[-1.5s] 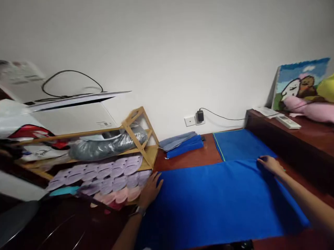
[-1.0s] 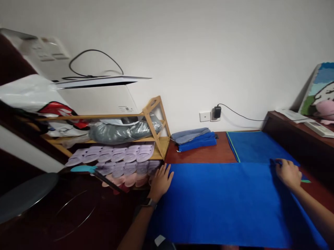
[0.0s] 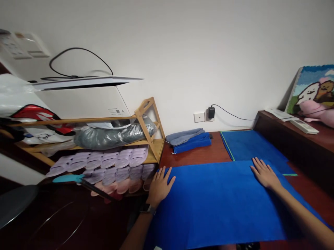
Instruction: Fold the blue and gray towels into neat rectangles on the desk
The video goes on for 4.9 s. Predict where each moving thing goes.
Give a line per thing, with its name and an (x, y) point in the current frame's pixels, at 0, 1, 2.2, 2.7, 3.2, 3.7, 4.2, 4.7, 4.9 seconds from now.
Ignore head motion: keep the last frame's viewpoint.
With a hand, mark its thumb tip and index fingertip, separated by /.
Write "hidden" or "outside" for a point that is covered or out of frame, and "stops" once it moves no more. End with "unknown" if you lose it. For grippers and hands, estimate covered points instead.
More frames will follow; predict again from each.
right hand: (252, 167)/(253, 159) (257, 163)/(260, 157) (260, 168)/(262, 160) (204, 175)/(203, 164) (257, 169)/(257, 161) unknown

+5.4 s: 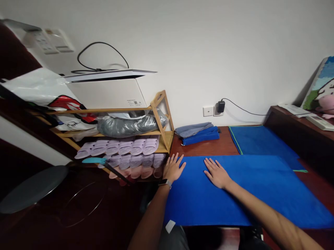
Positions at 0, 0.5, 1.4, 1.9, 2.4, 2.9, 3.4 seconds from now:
left hand: (185, 163)/(183, 155) (185, 162)/(183, 154) (191, 170)/(190, 160) (191, 169)/(190, 159) (194, 189)/(196, 177) (187, 194)/(188, 180) (195, 203)/(199, 187)
right hand: (206, 169)/(205, 158) (267, 161)/(267, 154) (206, 171)/(205, 160) (268, 164)/(269, 156) (213, 184)/(211, 170) (287, 188)/(284, 176) (218, 196)/(214, 179)

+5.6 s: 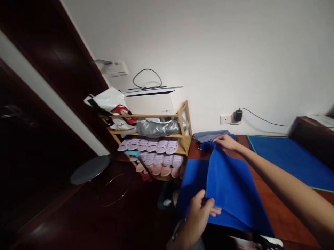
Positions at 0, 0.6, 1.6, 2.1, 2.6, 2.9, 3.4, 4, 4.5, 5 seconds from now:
bright blue towel with white tag: (229, 191) (209, 192) (218, 194) (258, 195) (256, 196) (230, 186) stops
left hand: (215, 197)/(211, 198) (177, 208)/(179, 215) (179, 191)/(175, 190) (184, 157)/(180, 152) (197, 147)/(194, 146) (206, 148)/(207, 147) (220, 173)/(218, 163) (227, 164)/(225, 157) (212, 169)/(210, 163) (215, 180)/(212, 170)

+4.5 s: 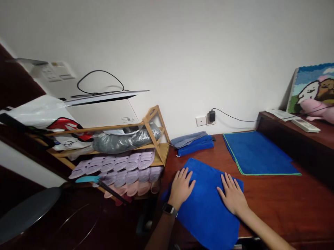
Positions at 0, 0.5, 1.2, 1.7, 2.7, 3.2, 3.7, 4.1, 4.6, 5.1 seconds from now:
left hand: (192, 180)/(190, 173) (196, 193)/(192, 182) (188, 174)/(185, 166) (196, 173)/(195, 164) (185, 179)/(182, 169) (216, 179)/(210, 170) (185, 181)/(181, 171) (215, 191)/(212, 177) (192, 199)/(189, 184) (185, 207)/(183, 189)
right hand: (217, 188)/(221, 175) (220, 173)/(219, 164) (222, 172)/(222, 163) (222, 172)/(223, 163) (222, 176)/(223, 167) (223, 177)/(223, 167) (225, 181)/(226, 171) (227, 188)/(228, 176) (226, 184)/(227, 173) (230, 201)/(231, 186)

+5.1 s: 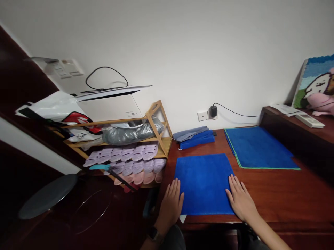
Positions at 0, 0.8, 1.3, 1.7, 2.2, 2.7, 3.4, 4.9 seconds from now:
left hand: (184, 193)/(183, 178) (183, 193)/(179, 178) (209, 183)/(206, 170) (199, 175)/(194, 165) (182, 176)/(179, 167) (220, 164)/(214, 157) (181, 166)/(179, 159) (168, 225)/(181, 223)
right hand: (226, 190)/(228, 177) (227, 185)/(228, 174) (223, 171)/(224, 162) (223, 171)/(225, 162) (220, 162)/(222, 154) (220, 162)/(222, 155) (221, 163)/(223, 156) (265, 217)/(250, 212)

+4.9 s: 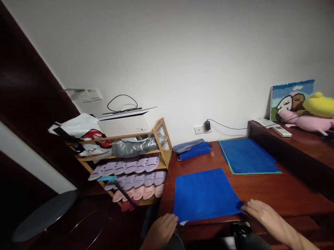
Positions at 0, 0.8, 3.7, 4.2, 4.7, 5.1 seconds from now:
bright blue towel with white tag: (205, 194) (243, 142) (231, 150) stops
gray towel with lettering: (188, 145) (188, 145) (210, 114) (235, 173) (227, 192) (223, 198)
left hand: (171, 223)/(182, 222) (217, 130)/(217, 130) unknown
right hand: (250, 210)/(239, 208) (272, 118)/(267, 117) (203, 90)/(215, 70) unknown

